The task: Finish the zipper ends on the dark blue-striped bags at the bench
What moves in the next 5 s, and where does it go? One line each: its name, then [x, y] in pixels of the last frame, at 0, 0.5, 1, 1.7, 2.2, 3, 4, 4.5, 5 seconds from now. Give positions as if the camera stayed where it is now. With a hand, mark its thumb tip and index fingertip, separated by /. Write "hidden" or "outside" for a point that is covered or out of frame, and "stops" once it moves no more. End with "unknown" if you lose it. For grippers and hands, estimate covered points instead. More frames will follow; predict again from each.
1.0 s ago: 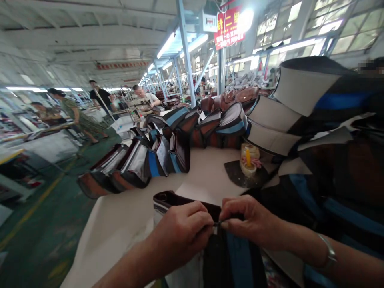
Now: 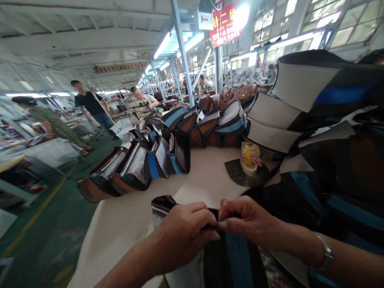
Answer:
dark bag with blue stripe: [217, 254] [217, 254] [216, 255] [226, 265] [215, 263] [193, 280] [202, 270] [202, 273] [201, 274]
left hand: [214, 234]/[213, 231] [214, 223]/[212, 231] [206, 230]/[215, 235] [223, 247]/[218, 263] [189, 241]/[187, 251] [193, 260]/[186, 263] [194, 247]/[191, 257] [192, 253]/[192, 261] [193, 245]/[193, 257]
right hand: [223, 227]/[224, 230] [227, 230]/[226, 229] [232, 230]/[224, 238] [231, 231]/[234, 238] [209, 243]/[209, 236] [202, 275]/[200, 246] [210, 234]/[203, 233] [207, 242]/[202, 236] [209, 242]/[202, 248]

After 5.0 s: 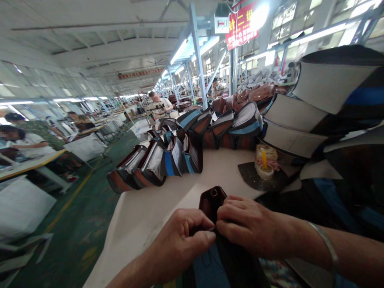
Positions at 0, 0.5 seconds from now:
right hand: [227, 230]/[221, 236] [226, 213]/[222, 223]

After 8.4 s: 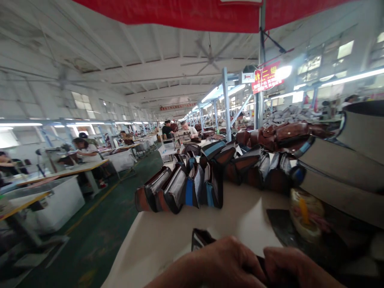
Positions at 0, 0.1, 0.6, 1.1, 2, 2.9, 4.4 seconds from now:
dark bag with blue stripe: [207, 244] [239, 287] outside outside outside outside outside
left hand: outside outside [258, 282]/outside [267, 269]/outside outside outside outside
right hand: outside/[279, 287] outside [270, 281]/[271, 281] outside outside outside outside

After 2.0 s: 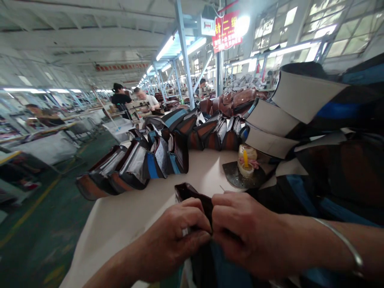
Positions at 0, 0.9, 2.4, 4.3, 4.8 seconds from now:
dark bag with blue stripe: [213, 252] [191, 270] [198, 263] [167, 228] [180, 228]
left hand: [209, 235]/[206, 244] [186, 256]/[184, 257] [200, 249]/[183, 267] [145, 199]/[164, 200] [176, 238]/[177, 244]
right hand: [219, 233]/[221, 237] [195, 262]/[199, 240] [198, 243]/[210, 244] unknown

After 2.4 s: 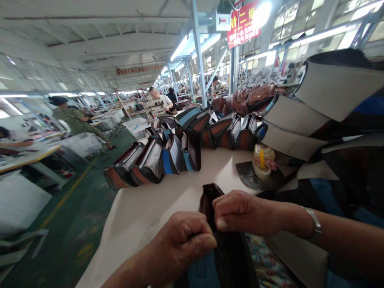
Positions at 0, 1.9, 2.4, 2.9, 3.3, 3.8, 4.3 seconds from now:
dark bag with blue stripe: [217, 252] [184, 218] [198, 219] [208, 234] [218, 249] [222, 248] [222, 248]
left hand: [219, 240]/[202, 253] [165, 190]/[181, 193] [195, 227]/[194, 233] [210, 239]/[210, 228] [220, 240]/[213, 232] [217, 237]/[214, 231] [225, 237]/[215, 232]

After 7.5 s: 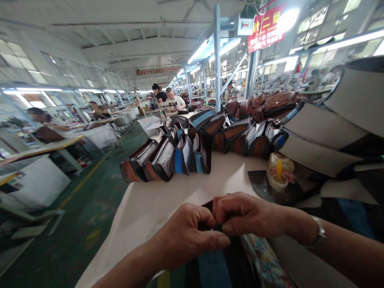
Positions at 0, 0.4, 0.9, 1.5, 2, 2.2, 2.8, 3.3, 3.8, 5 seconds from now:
dark bag with blue stripe: [215, 260] [217, 257] [219, 256] [219, 253] [218, 251] [218, 252] [216, 253] [215, 253] [214, 250] [218, 255]
left hand: [232, 246]/[214, 244] [218, 239]/[216, 244] [221, 235]/[218, 240] [223, 231]/[215, 239] [222, 223]/[214, 234] [216, 224]/[212, 233] [214, 225]/[214, 236] [214, 225]/[213, 237] [213, 222]/[209, 233] [221, 232]/[210, 241]
right hand: [224, 235]/[226, 233] [226, 231]/[226, 230] [228, 242]/[226, 226] [230, 231]/[226, 227] [227, 220]/[226, 225] [230, 226]/[223, 227] [229, 229]/[219, 227] [220, 223]/[220, 220] [221, 219]/[221, 222] [225, 219]/[222, 224]

